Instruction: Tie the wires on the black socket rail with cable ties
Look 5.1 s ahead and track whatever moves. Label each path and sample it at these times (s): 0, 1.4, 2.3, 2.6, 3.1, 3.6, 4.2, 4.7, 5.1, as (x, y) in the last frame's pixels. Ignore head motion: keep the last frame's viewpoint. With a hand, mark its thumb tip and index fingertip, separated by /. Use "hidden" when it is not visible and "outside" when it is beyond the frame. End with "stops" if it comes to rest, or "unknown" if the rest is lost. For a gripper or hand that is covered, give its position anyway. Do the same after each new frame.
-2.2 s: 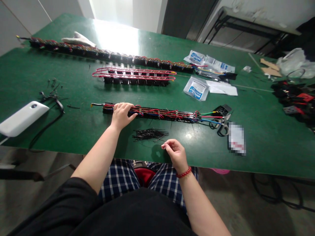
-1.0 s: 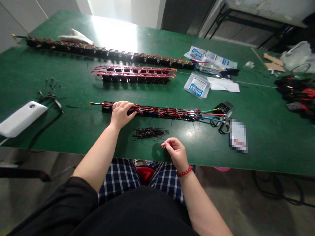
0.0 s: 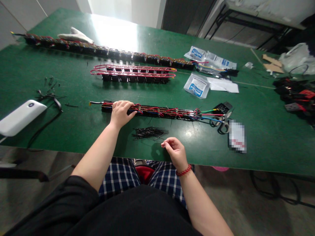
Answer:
black socket rail with red, green and blue wires: (151, 111) (150, 121) (151, 118) stops
black cable tie: (159, 142) (159, 143) (145, 125) (144, 122) (144, 121) (143, 120) (142, 121) (139, 118) (140, 118)
left hand: (136, 111)/(134, 106) (136, 124)/(134, 118) (135, 122)/(134, 115) stops
right hand: (164, 142)/(165, 143) (164, 142)/(165, 143) (151, 130)/(148, 130) (149, 125)/(147, 126) (148, 122)/(146, 123) (146, 121)/(145, 122) (144, 123)/(144, 125) (141, 120)/(141, 122) (141, 120)/(141, 120)

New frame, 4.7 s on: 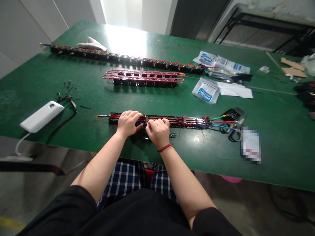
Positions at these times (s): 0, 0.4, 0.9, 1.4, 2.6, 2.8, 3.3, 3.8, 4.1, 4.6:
black cable tie: (147, 122) (147, 121) (147, 120) (148, 118) (148, 118) (148, 118) (147, 116) (148, 116) stops
left hand: (144, 123)/(143, 116) (143, 123)/(143, 116) (143, 122)/(143, 116) (141, 123)/(142, 116) (147, 123)/(147, 106) (147, 122)/(148, 105) (146, 115)/(147, 107) (145, 117)/(147, 112) stops
right hand: (149, 123)/(149, 126) (149, 123)/(149, 124) (148, 120)/(148, 121) (149, 119)/(147, 120) (148, 119)/(147, 119) (148, 119)/(147, 119) (149, 118)/(147, 119) (151, 117)/(149, 118) (152, 117)/(149, 118) (151, 117)/(150, 116)

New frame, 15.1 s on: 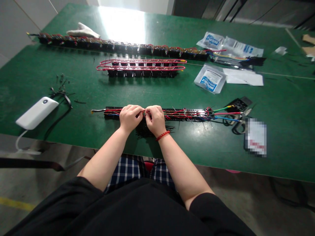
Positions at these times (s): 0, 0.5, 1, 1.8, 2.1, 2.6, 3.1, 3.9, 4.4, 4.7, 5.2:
left hand: (142, 111)/(144, 112) (141, 111)/(144, 113) (142, 111)/(144, 111) (143, 106)/(143, 106) (143, 105)/(143, 105) (142, 103)/(143, 104) (143, 105)/(143, 105) (144, 106)/(143, 105) (138, 111)/(138, 108) (140, 115)/(137, 111) (138, 114)/(138, 110)

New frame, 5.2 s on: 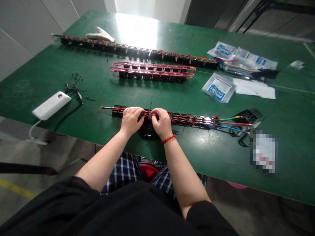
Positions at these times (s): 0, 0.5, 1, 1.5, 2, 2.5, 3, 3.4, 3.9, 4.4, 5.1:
left hand: (144, 116)/(144, 112) (144, 116)/(144, 112) (143, 116)/(144, 112) (143, 116)/(144, 112) (144, 116)/(144, 112) (148, 122)/(150, 117) (161, 139)/(164, 138) (160, 134)/(160, 134) stops
right hand: (154, 114)/(151, 114) (172, 141)/(175, 132) (166, 138)/(168, 132) (170, 137)/(167, 136) (173, 137)/(170, 134) (173, 138)/(170, 134) (169, 139)/(165, 137) (168, 139)/(170, 132) (174, 137)/(173, 134) (174, 137)/(173, 135) (174, 138)/(174, 137)

